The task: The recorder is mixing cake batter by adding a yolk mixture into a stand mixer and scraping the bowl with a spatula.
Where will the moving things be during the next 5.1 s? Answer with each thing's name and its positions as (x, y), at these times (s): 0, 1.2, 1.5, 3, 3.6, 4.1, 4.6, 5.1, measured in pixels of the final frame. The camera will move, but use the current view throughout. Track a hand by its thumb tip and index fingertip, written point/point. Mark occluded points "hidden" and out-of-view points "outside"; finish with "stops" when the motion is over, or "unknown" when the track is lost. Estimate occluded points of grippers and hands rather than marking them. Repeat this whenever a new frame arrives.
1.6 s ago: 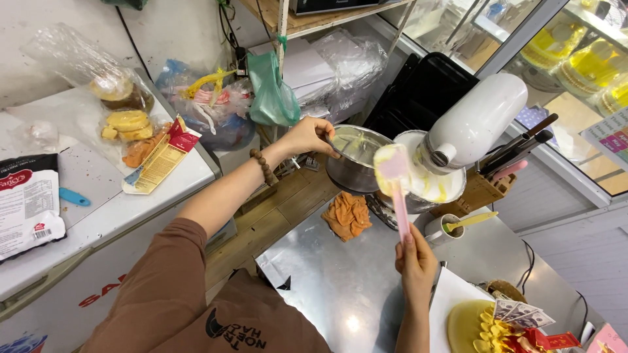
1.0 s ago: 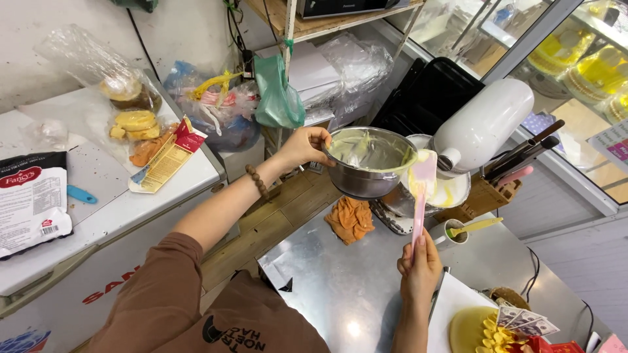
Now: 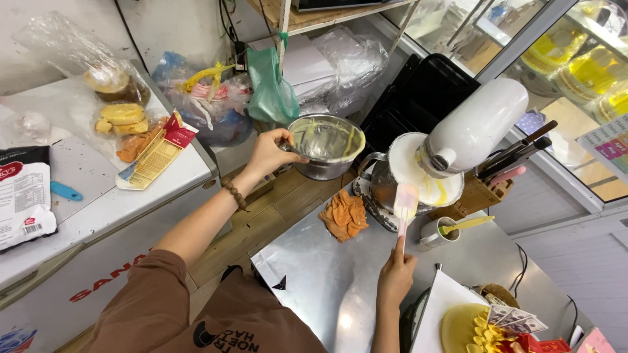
small stainless steel bowl: (325, 146) (358, 200) (360, 189) (340, 165) (345, 172) (341, 164) (323, 162) (358, 195)
pink silicone spatula: (403, 216) (372, 240) (359, 237) (407, 214) (417, 226) (385, 228) (400, 223) (389, 196)
left hand: (305, 161)/(290, 150) (338, 211)/(342, 207) (338, 193)/(334, 195) (312, 184)/(303, 166) (314, 189)/(309, 171) (317, 184)/(310, 166) (301, 184)/(290, 166) (336, 204)/(337, 196)
right hand: (392, 252)/(401, 237) (400, 268)/(395, 255) (385, 268)/(370, 258) (416, 263)/(412, 247) (425, 274)/(429, 256) (399, 275)/(396, 260) (398, 265)/(404, 245) (427, 228)/(414, 205)

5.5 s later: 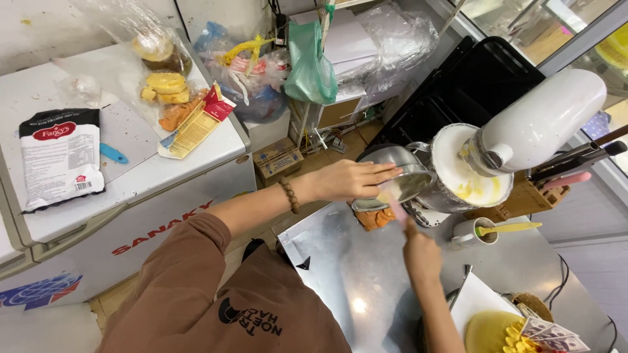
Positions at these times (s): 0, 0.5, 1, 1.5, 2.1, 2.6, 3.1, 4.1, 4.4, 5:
small stainless steel bowl: (394, 178) (410, 163) (337, 174) (339, 181) (403, 225) (418, 184) (409, 175) (399, 172) stops
pink silicone spatula: (397, 209) (384, 198) (445, 185) (438, 221) (425, 212) (397, 198) (411, 189) (443, 188) (407, 213) (405, 207)
left hand: (372, 190)/(382, 188) (373, 173)/(374, 177) (321, 199)/(312, 187) (319, 207)/(314, 192) (347, 237)/(352, 217) (365, 207)/(365, 196) (360, 198)/(363, 186) (365, 188)/(363, 187) (368, 197)/(359, 197) (361, 198)/(351, 196)
right hand: (414, 232)/(412, 216) (383, 220)/(375, 203) (444, 219)/(450, 199) (444, 272)/(447, 248) (463, 264)/(460, 238) (414, 255)/(413, 224) (410, 246)/(416, 221) (469, 239)/(467, 205) (423, 244)/(421, 232) (413, 241)/(411, 227)

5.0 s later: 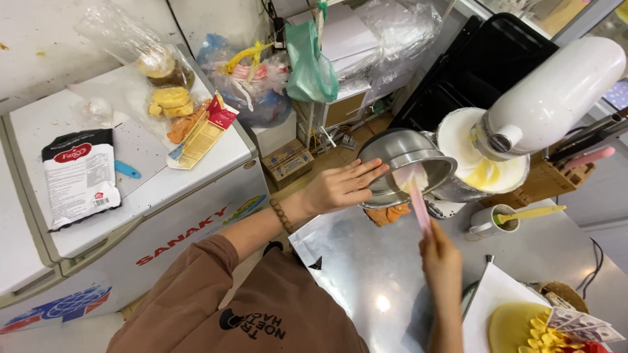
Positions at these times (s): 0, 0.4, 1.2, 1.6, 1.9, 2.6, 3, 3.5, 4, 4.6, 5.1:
small stainless steel bowl: (407, 167) (395, 167) (355, 152) (390, 179) (405, 201) (411, 225) (375, 246) (366, 245) (381, 224) (410, 207) (423, 186)
pink silicone spatula: (417, 199) (372, 223) (456, 205) (433, 203) (402, 221) (413, 236) (410, 218) (415, 222) (428, 238) (449, 211) (406, 216)
left hand: (369, 193)/(358, 192) (364, 198)/(357, 198) (333, 179)/(324, 173) (357, 202)/(349, 187) (350, 215)/(349, 195) (355, 225)/(359, 200) (358, 220)/(377, 193) (352, 217)/(366, 190) (351, 233)/(368, 193) (360, 219)/(380, 195) (377, 206)/(390, 198)
right hand: (428, 234)/(425, 220) (379, 233)/(364, 225) (440, 248)/(452, 230) (455, 260)/(460, 239) (447, 262)/(443, 238) (479, 282)/(464, 256) (509, 263)/(454, 221) (527, 269)/(466, 231) (500, 269)/(471, 238) (482, 256)/(483, 238) (422, 248)/(426, 238)

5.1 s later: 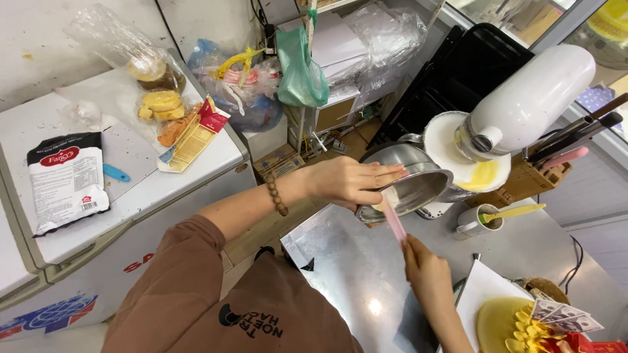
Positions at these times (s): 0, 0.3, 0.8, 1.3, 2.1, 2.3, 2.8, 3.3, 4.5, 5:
small stainless steel bowl: (405, 182) (391, 192) (414, 174) (416, 165) (398, 175) (375, 203) (385, 206) (425, 176) (358, 239) (352, 235)
pink silicone spatula: (391, 215) (408, 210) (401, 198) (400, 194) (417, 190) (415, 200) (391, 226) (449, 200) (452, 195) (461, 212)
left hand: (363, 204)/(375, 195) (356, 209)/(366, 198) (372, 191)/(359, 193) (372, 184)/(360, 184) (368, 194)/(371, 176) (349, 211)/(362, 185) (350, 221)/(369, 202) (380, 194)/(368, 185) (334, 249)/(331, 233) (327, 247)/(325, 229)
right hand: (407, 245)/(411, 235) (419, 233)/(404, 226) (403, 228)/(391, 222) (408, 238)/(396, 226) (439, 233)/(440, 224) (447, 237)/(448, 218) (421, 259)/(419, 242) (443, 250)/(427, 239) (450, 238)/(458, 221) (464, 258)/(468, 243)

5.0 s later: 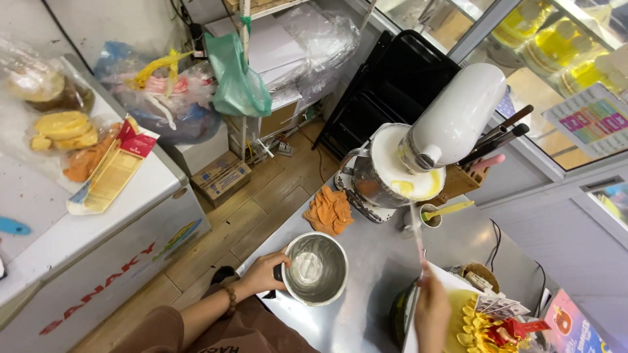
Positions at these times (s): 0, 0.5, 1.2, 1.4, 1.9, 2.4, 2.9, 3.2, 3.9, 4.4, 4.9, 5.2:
pink silicone spatula: (417, 235) (456, 247) (433, 203) (404, 202) (373, 150) (372, 208) (375, 188) (371, 180) (371, 176) (343, 208) (367, 169) (363, 175)
left hand: (291, 287)/(287, 267) (263, 269)/(274, 227) (238, 250)/(250, 215) (239, 246)/(252, 213) (240, 243)/(254, 210) (244, 245)/(259, 214) (243, 248)/(261, 219) (244, 253)/(261, 228) (245, 257)/(262, 233) (243, 257)/(260, 235) (238, 261)/(254, 240) (237, 258)/(252, 236)
right hand: (424, 282)/(426, 266) (459, 289)/(467, 276) (465, 215)/(458, 210) (421, 211)/(419, 221) (368, 158)/(359, 173) (373, 230)/(364, 249) (374, 221)/(382, 212) (359, 211)/(369, 195) (374, 196)/(367, 202) (353, 234)/(343, 241) (362, 196)/(351, 202) (352, 199)/(340, 206)

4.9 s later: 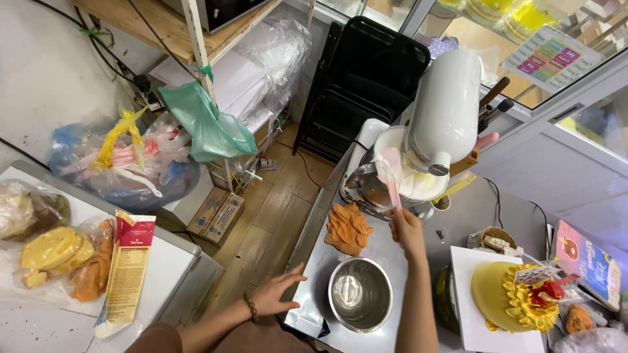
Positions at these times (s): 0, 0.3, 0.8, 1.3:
pink silicone spatula: (392, 180) (387, 185) (402, 189) (392, 219)
right hand: (397, 208)/(386, 216) (384, 211)/(375, 221) (394, 228)/(405, 211) (388, 268)/(396, 247)

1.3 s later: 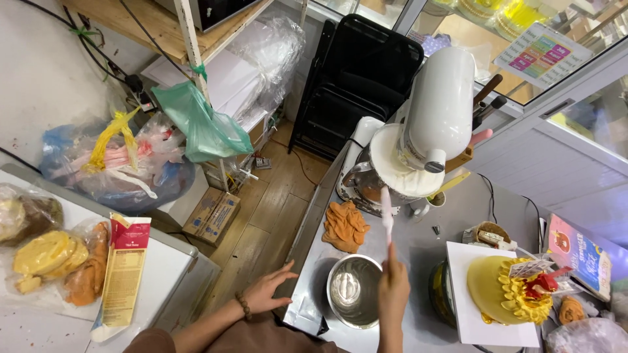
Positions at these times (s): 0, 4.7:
pink silicone spatula: (387, 216) (456, 180)
right hand: (383, 265)/(391, 244) (455, 208)/(453, 206)

